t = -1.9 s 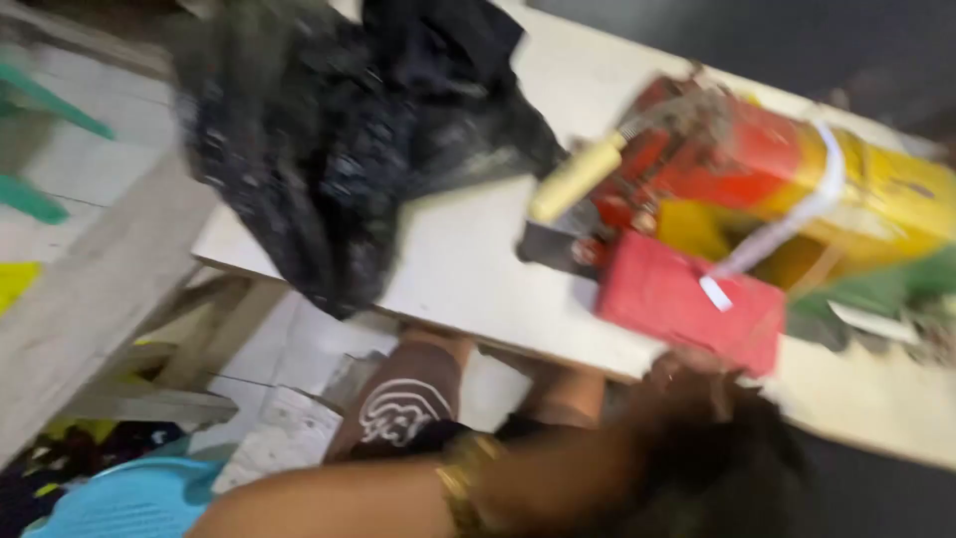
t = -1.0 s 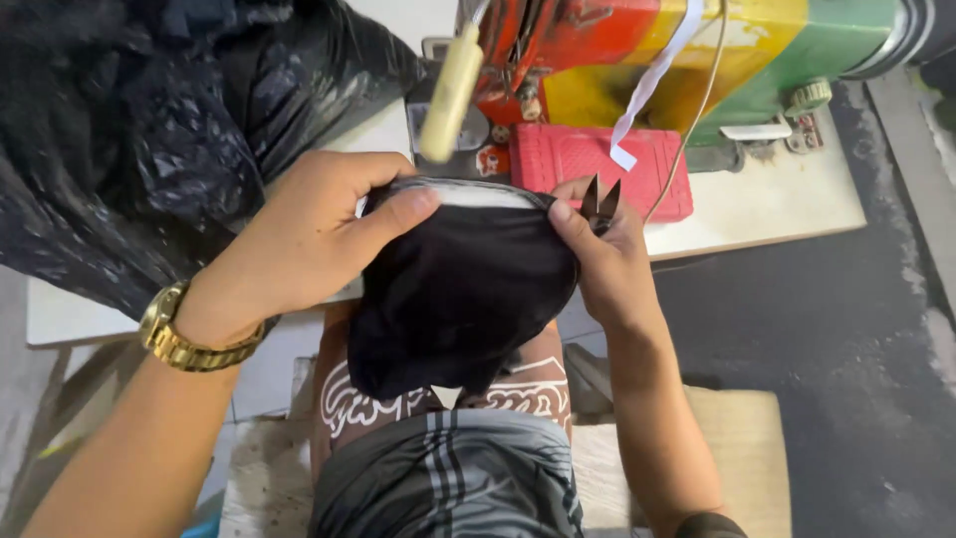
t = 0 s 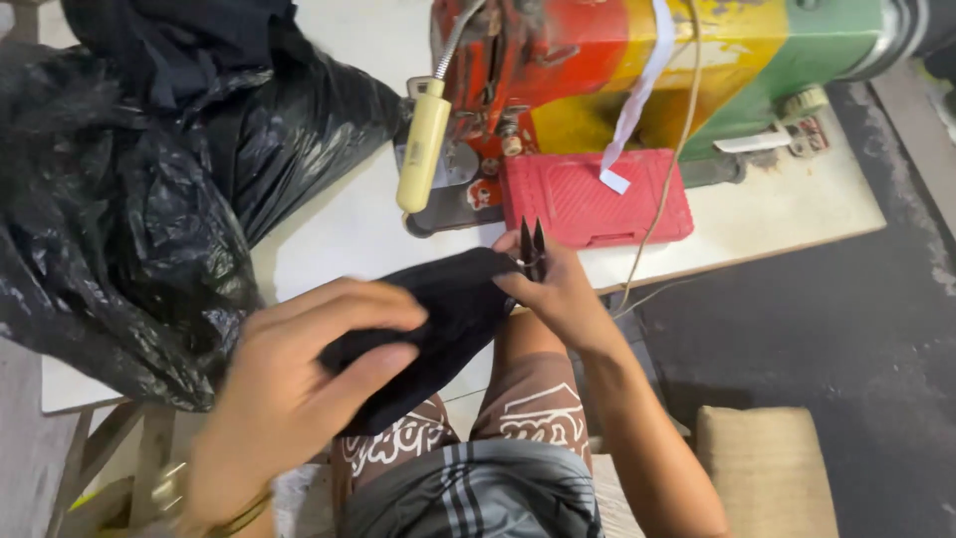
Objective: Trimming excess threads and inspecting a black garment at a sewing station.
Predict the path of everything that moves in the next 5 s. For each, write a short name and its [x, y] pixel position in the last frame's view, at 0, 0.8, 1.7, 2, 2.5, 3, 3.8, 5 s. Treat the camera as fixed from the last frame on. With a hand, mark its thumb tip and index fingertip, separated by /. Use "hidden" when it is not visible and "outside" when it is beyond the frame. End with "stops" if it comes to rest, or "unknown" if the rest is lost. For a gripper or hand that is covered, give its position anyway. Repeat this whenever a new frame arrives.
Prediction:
black garment: [430, 329] [351, 342] [378, 315] [407, 331] [427, 340] [420, 333] [372, 421] [494, 330]
black thread snips: [532, 257] [521, 282] [439, 246] [441, 328] [481, 320] [440, 362] hidden [500, 353]
left hand: [408, 342]/[418, 319] [307, 262]/[330, 257] [373, 346]/[356, 277] [386, 348]/[405, 301] [419, 328]/[431, 318] [391, 303]/[403, 306] [249, 424]/[296, 405] [461, 275]/[480, 284]
right hand: [496, 277]/[495, 255] [474, 306]/[479, 312] [402, 259]/[411, 230] [402, 332]/[414, 345] [441, 323]/[450, 339] [404, 357]/[436, 396] [498, 397]/[478, 388] [461, 342]/[465, 368]

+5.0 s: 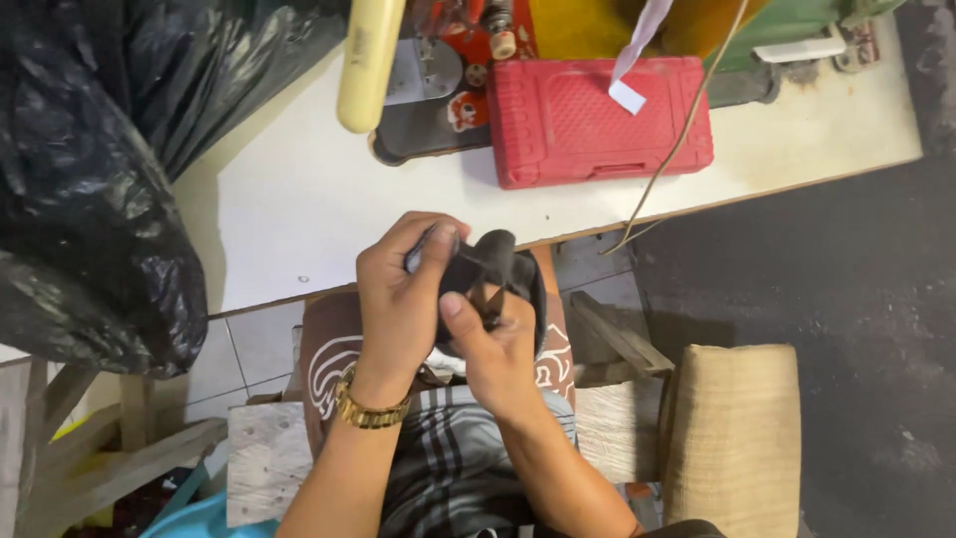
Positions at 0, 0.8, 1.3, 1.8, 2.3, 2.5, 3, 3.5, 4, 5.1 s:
black garment: [481, 281] [436, 303] [456, 315] [395, 358] [384, 338] [378, 340] [326, 349] [369, 357] [366, 351] [334, 370]
black thread snips: [487, 303] [485, 213] [472, 179] stops
left hand: [443, 216]/[466, 228] [426, 288]/[438, 276] [433, 297]/[443, 285] [371, 404]/[375, 377] [393, 347]/[404, 339] [373, 316]/[386, 312] [354, 344]/[373, 331] [379, 311]/[395, 304] [355, 306]/[373, 300] [353, 323]/[364, 323]
right hand: [443, 292]/[448, 320] [467, 220]/[472, 201] [465, 306]/[490, 352] [442, 420]/[380, 415] [400, 340]/[412, 379] [379, 345]/[398, 378] [380, 327]/[396, 369] [383, 324]/[395, 348] [366, 333]/[403, 356] [328, 387]/[394, 404]

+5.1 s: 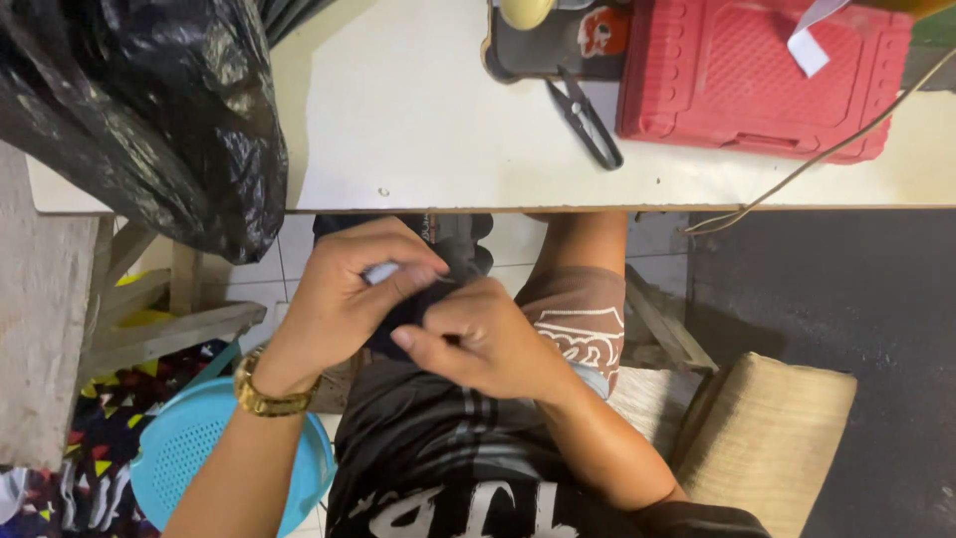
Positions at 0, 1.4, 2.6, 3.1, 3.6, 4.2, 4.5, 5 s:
black garment: [406, 306] [423, 277] [453, 304] [435, 281] [434, 302] [430, 304] [443, 291] [432, 307]
left hand: [434, 260]/[444, 262] [430, 247]/[441, 210] [473, 278]/[490, 247] [415, 210]/[432, 184] [472, 264]/[473, 260] [436, 228]/[452, 228] [458, 254]/[464, 259] [456, 264]/[464, 264]
right hand: [400, 324]/[461, 354] [445, 247]/[448, 278] [481, 286]/[489, 328] [467, 261]/[491, 309] [471, 282]/[503, 318] [438, 292]/[474, 330] [459, 263]/[477, 316] [463, 286]/[472, 321]

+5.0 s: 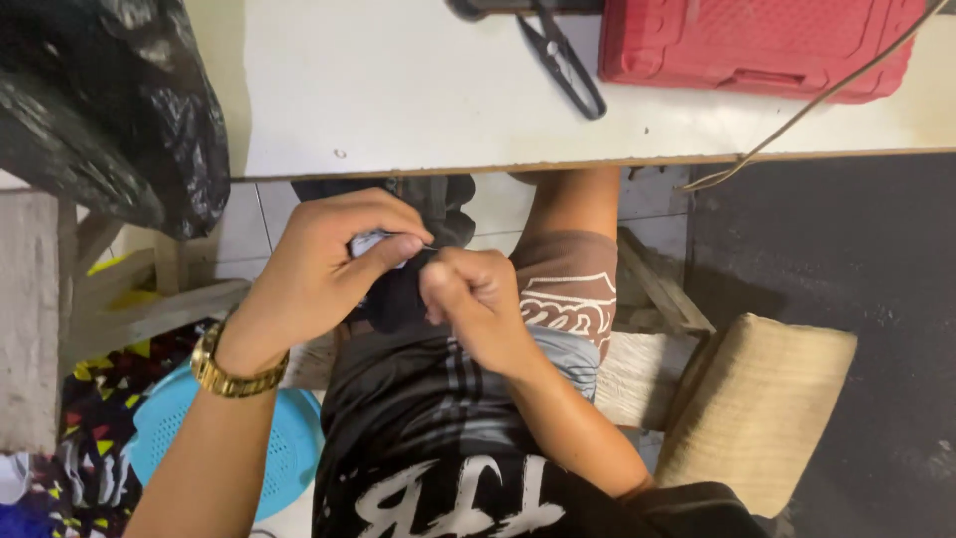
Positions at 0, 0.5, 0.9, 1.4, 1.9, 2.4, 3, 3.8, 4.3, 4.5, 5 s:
black garment: [397, 287] [412, 238] [401, 263] [382, 261] [390, 254] [409, 256] [391, 285] [398, 257] [420, 262] [420, 254] [430, 266]
left hand: [420, 240]/[432, 239] [411, 289]/[427, 259] [385, 232]/[396, 245] [373, 246]/[397, 213] [382, 195]/[400, 196] [395, 207]/[407, 210] [407, 292]/[418, 248] [404, 183]/[411, 195] [435, 222]/[456, 198] [426, 180]/[449, 194] [444, 189]/[459, 200]
right hand: [430, 263]/[444, 301] [493, 193]/[503, 163] [390, 293]/[446, 319] [389, 255]/[401, 294] [388, 278]/[418, 321] [396, 265]/[421, 317] [406, 268]/[420, 329] [415, 266]/[431, 317] [439, 255]/[451, 284] [411, 282]/[451, 316] [439, 249]/[483, 291]

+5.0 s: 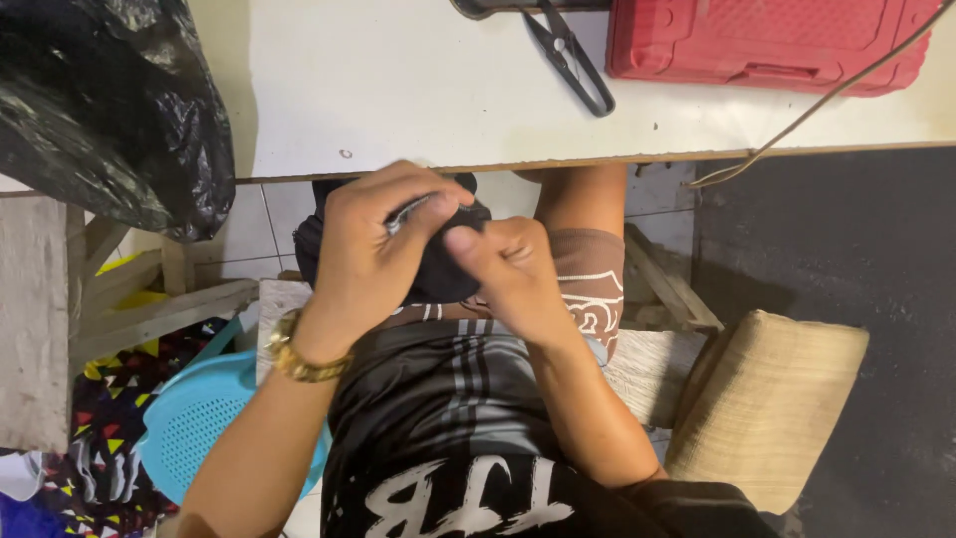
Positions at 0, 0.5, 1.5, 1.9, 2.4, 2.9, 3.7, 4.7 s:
black garment: [439, 262] [436, 251] [407, 218] [386, 275] [379, 271] [252, 306] [462, 245] [431, 239]
left hand: [453, 183]/[468, 194] [464, 202]/[489, 177] [433, 110]/[440, 137] [337, 178]/[381, 197] [215, 235]/[260, 246] [113, 413]/[116, 420] [594, 329]/[609, 308] [390, 165]/[417, 178]
right hand: [448, 243]/[493, 286] [457, 215]/[480, 278] [399, 258]/[444, 304] [460, 262]/[461, 261] [637, 303]/[632, 339] [482, 444]/[488, 404] [667, 323]/[602, 318] [402, 266]/[442, 321]

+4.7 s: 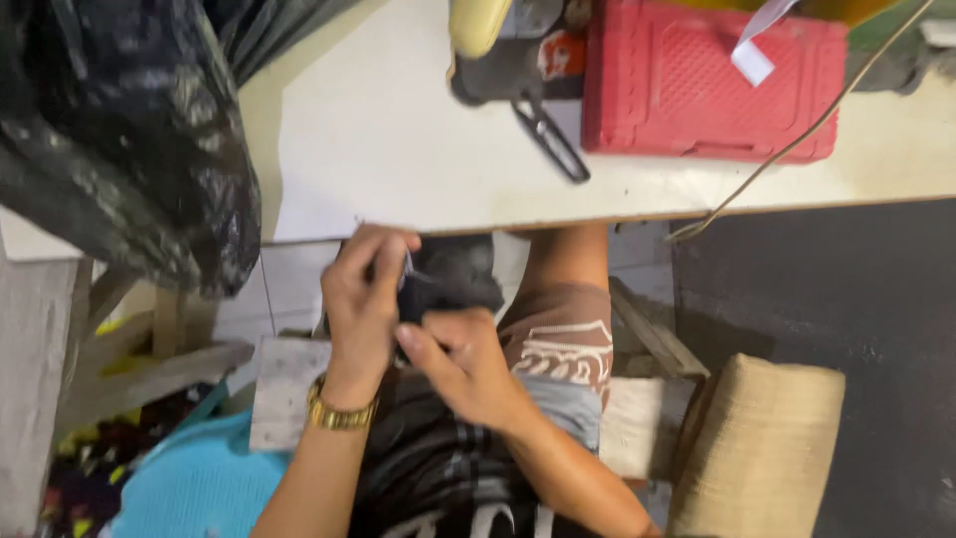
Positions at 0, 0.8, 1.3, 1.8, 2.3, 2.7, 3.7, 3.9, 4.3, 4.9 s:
black garment: [433, 291] [419, 269] [448, 311] [440, 301] [449, 310] [439, 292] [429, 335] [443, 312] [415, 282] [447, 265]
left hand: [397, 229]/[420, 239] [422, 198]/[438, 215] [471, 260]/[482, 247] [461, 213]/[483, 220] [467, 230]/[478, 237] [445, 219]/[459, 221] [457, 287]/[482, 271] [455, 257]/[477, 247] [386, 187]/[414, 207] [402, 264]/[411, 246]
right hand: [407, 317]/[443, 367] [410, 316]/[455, 353] [484, 258]/[488, 313] [452, 277]/[473, 332] [442, 286]/[475, 330] [466, 246]/[461, 299] [442, 308]/[476, 346] [453, 265]/[474, 313] [433, 285]/[450, 308] [516, 195]/[538, 156]

